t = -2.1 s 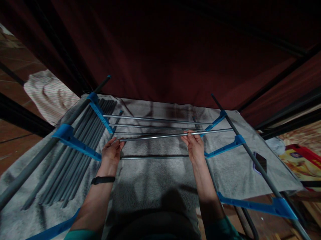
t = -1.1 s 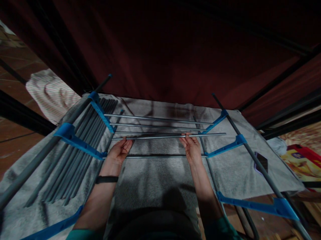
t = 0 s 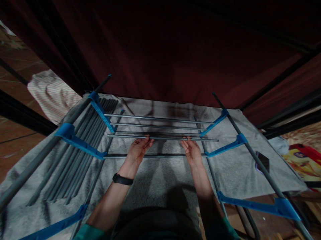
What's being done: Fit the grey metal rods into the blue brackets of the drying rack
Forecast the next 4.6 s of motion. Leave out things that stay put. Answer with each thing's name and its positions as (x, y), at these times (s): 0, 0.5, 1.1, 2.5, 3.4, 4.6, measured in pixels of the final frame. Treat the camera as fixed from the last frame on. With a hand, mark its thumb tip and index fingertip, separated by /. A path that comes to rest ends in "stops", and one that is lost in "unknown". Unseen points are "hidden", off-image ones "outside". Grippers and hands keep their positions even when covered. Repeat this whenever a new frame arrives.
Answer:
grey metal rod: (163, 138) (159, 137) (156, 136) (155, 141) (157, 139) (164, 128)
left hand: (149, 139)/(148, 138) (157, 137)/(155, 136) (159, 146)/(163, 143) (151, 146)/(157, 141) (148, 145)/(155, 139) (157, 134)/(163, 126)
right hand: (188, 140)/(191, 143) (191, 141)/(192, 141) (190, 142)/(191, 144) (189, 142)/(190, 142) (194, 134)/(193, 134) (205, 118)/(204, 119)

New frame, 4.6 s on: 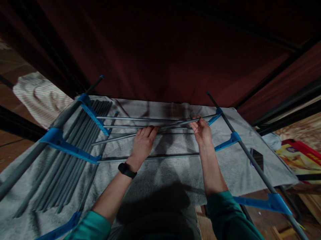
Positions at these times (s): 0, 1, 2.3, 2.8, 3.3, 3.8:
grey metal rod: (160, 129) (158, 108) stops
left hand: (152, 135)/(159, 127) (154, 113)/(158, 109) (149, 115)/(154, 110) (110, 121)/(108, 118) unknown
right hand: (200, 118)/(199, 118) (201, 113)/(200, 113) (199, 113)/(200, 114) (199, 115)/(200, 116) (211, 124)/(219, 119) (211, 123)/(218, 115)

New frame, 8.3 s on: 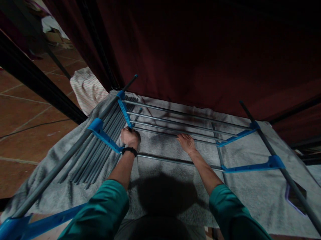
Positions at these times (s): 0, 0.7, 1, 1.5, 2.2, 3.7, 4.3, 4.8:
right hand: (177, 139)/(177, 138) (177, 139)/(178, 139) (177, 140)/(178, 139) (177, 139)/(178, 139) (184, 142)/(181, 137) (218, 148)/(223, 142) (240, 134)/(250, 128) (243, 130)/(245, 127)

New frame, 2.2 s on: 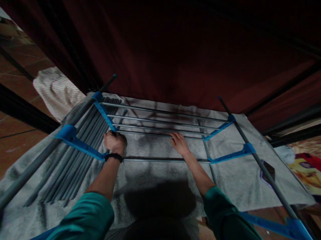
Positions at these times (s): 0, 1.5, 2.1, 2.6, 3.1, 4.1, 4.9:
right hand: (172, 140)/(169, 136) (204, 142)/(208, 137) (220, 128)/(228, 121) (223, 124)/(224, 120) unknown

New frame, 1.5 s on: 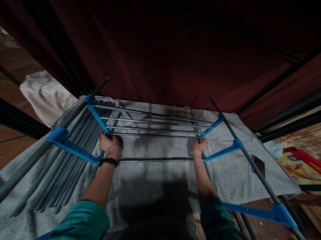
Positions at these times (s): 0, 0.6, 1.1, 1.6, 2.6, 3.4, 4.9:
right hand: (198, 141)/(201, 136) (212, 126)/(219, 120) (213, 122)/(215, 119) unknown

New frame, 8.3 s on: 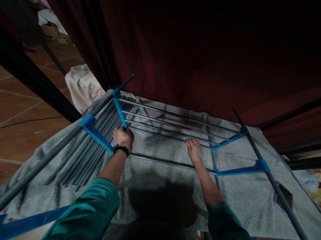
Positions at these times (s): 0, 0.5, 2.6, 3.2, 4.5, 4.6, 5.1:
right hand: (187, 143)/(185, 142) (187, 144)/(185, 142) (211, 152)/(212, 149) (227, 143)/(238, 138) (236, 135)/(233, 137) stops

